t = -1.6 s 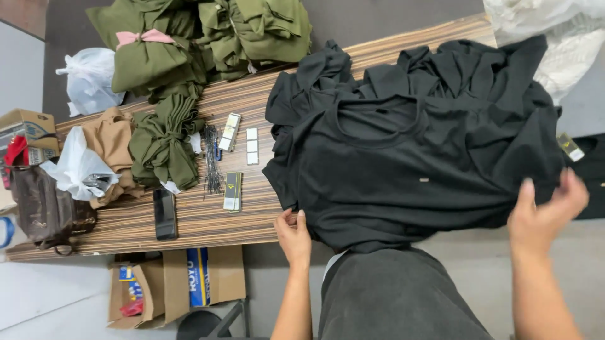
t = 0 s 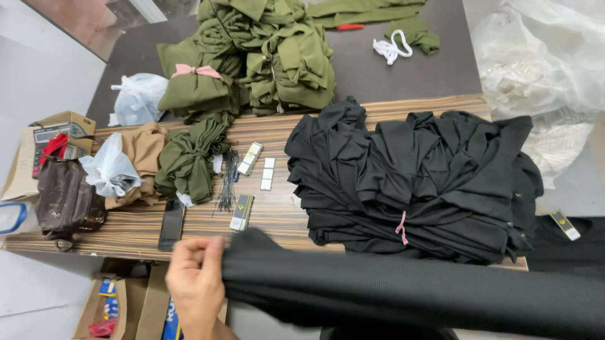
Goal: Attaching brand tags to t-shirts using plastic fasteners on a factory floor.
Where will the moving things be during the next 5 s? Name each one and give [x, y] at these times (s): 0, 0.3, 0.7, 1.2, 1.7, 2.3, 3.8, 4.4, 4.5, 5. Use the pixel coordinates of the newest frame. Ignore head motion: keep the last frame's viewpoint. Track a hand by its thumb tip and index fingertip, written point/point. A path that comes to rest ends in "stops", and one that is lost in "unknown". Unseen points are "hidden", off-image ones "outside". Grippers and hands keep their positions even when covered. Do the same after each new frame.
black t-shirt: [425, 288] [438, 267] [400, 99] [418, 213] [411, 217] [410, 214] [364, 199] stops
black and yellow brand tag: [242, 212] [242, 212] [242, 212] [242, 212] [242, 212] [242, 212] [236, 209] [211, 217] stops
left hand: [216, 239]/[211, 246] [217, 217]/[208, 209] [131, 130]/[116, 124] [288, 269]/[282, 266] [358, 205]/[360, 188] [361, 202]/[355, 181] [237, 213]/[238, 218] [215, 223]/[216, 224] stops

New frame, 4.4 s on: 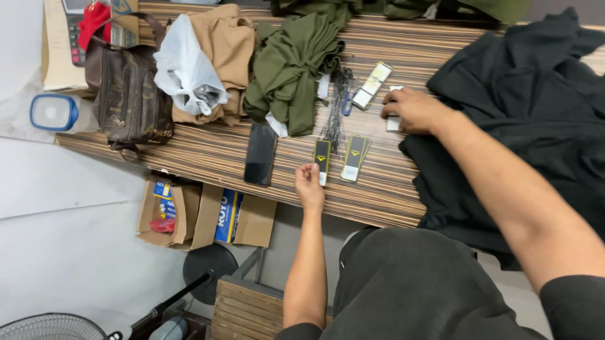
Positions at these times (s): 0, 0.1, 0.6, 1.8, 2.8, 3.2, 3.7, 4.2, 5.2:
black and yellow brand tag: [321, 161] [324, 160] [325, 159] [333, 155] [437, 240] [448, 240] [453, 237] [480, 215] outside
white three-panel label card: [394, 109] [394, 117] [389, 103] [418, 111] hidden hidden hidden [496, 217] hidden
thin black plastic fastener: hidden hidden hidden hidden hidden [314, 139] [293, 135] [341, 145] outside
left hand: [315, 164]/[313, 165] [316, 163]/[316, 165] [319, 163]/[318, 165] [331, 159]/[329, 159] [318, 131]/[315, 134] [309, 132]/[308, 133] [286, 136]/[287, 128] [336, 144]/[331, 139] outside
right hand: [397, 130]/[385, 115] [398, 130]/[388, 113] [386, 109]/[392, 103] [431, 82]/[422, 85] [436, 224]/[422, 204] [447, 225]/[425, 206] [456, 218]/[427, 214] [488, 198]/[470, 191] outside/[598, 232]

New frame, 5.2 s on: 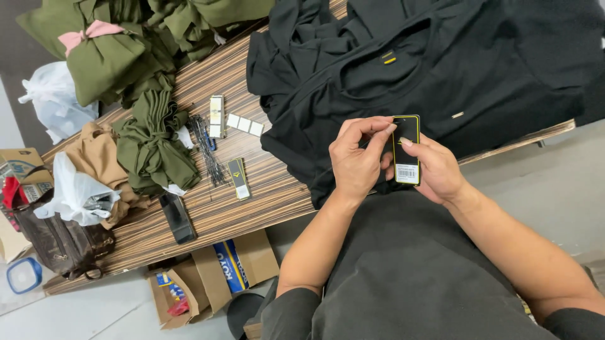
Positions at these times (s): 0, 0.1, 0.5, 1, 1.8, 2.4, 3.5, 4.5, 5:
black and yellow brand tag: [406, 150] [414, 148] [434, 137] [436, 132] [429, 107] [441, 124] [432, 126] [430, 141] [429, 140]
white three-panel label card: hidden hidden hidden hidden hidden [440, 92] hidden [442, 124] [455, 152]
thin black plastic fastener: [394, 123] [403, 119] [420, 108] [428, 110] hidden hidden hidden hidden hidden
left hand: [395, 127]/[388, 124] [402, 122]/[396, 119] [419, 111]/[415, 111] [430, 104]/[430, 103] [434, 99]/[437, 100] [446, 99]/[449, 100] [421, 110]/[420, 102] [422, 120]/[412, 106] [417, 120]/[411, 110]
right hand: [403, 146]/[386, 138] [411, 143]/[393, 138] [440, 120]/[411, 139] [438, 120]/[416, 134] [427, 112]/[414, 129] [442, 113]/[430, 94] [427, 108]/[408, 98] [437, 91]/[429, 98] [432, 91]/[425, 101]

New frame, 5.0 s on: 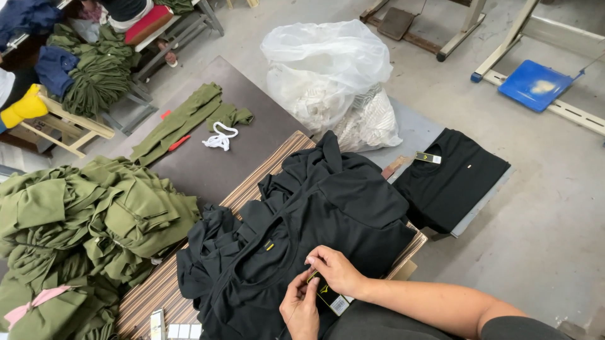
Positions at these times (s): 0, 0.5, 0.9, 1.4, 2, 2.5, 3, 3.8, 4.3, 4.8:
black and yellow brand tag: [328, 294] [326, 291] [327, 292] [306, 282] [305, 282] [308, 282] [310, 282] [304, 282] [304, 278] [302, 283]
white three-panel label card: [348, 298] hidden hidden hidden hidden hidden hidden [317, 285] hidden hidden
thin black plastic fastener: hidden hidden [306, 270] [279, 263] [279, 254] [283, 252] [282, 255] [275, 257] hidden hidden
left hand: [315, 279]/[308, 272] [314, 281]/[312, 282] [305, 280]/[300, 276] [258, 276]/[260, 276] [268, 264]/[268, 261] [275, 260]/[275, 258] [272, 261]/[273, 261] [271, 262]/[271, 260] [270, 261]/[272, 258] [268, 263]/[269, 262]
right hand: [309, 258]/[308, 265] [306, 261]/[307, 271] [303, 253]/[305, 258] [289, 248]/[290, 248] [289, 248]/[286, 248] [292, 245]/[288, 242] [293, 246]/[292, 243] [280, 247]/[284, 245] [277, 241]/[281, 239] [270, 246]/[277, 244]

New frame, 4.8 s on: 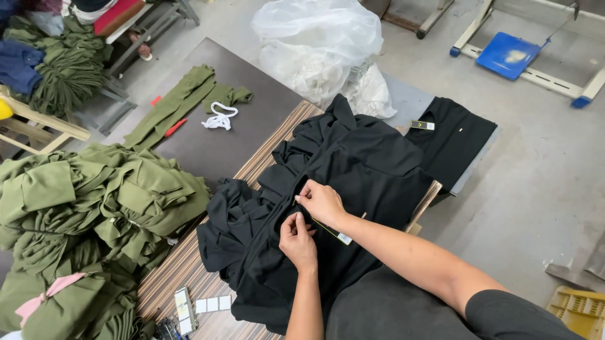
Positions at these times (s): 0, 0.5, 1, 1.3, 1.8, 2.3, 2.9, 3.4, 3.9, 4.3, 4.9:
left hand: [298, 214]/[297, 214] [296, 216]/[297, 215] [299, 219]/[296, 218] [293, 221]/[296, 223] [293, 223]/[296, 225] [296, 224]/[300, 225] [299, 224]/[304, 225] [300, 222]/[306, 225] [304, 214]/[305, 221] [303, 215]/[304, 221] [302, 211]/[301, 214]

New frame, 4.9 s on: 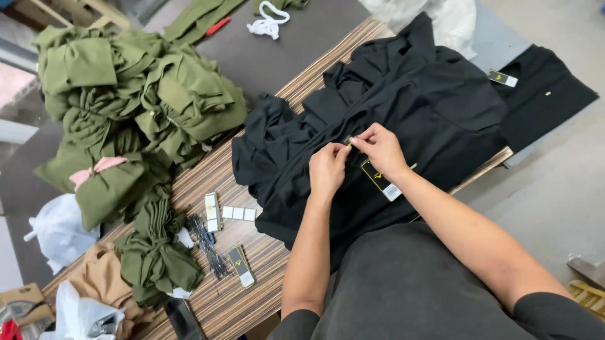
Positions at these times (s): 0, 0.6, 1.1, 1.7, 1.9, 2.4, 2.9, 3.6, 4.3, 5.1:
thin black plastic fastener: [349, 144] [354, 142] [358, 141] [359, 142] [358, 142] [359, 143] [361, 142] [365, 143] [363, 144] [366, 149]
left hand: [348, 148]/[346, 151] [357, 132]/[356, 135] [356, 133]/[359, 136] [359, 138]/[359, 143] [356, 136]/[356, 141] [358, 139]/[359, 142] [360, 140]/[358, 144] [362, 142]/[360, 145] [358, 140]/[356, 146] [367, 148]/[366, 148]
right hand: [354, 142]/[358, 141] [355, 142]/[359, 143] [360, 143]/[361, 142] [357, 146]/[358, 144] [357, 147]/[358, 141] [360, 145]/[362, 129] [361, 144]/[359, 129] [366, 144]/[373, 117] [366, 146]/[367, 128] [368, 149]/[368, 127]

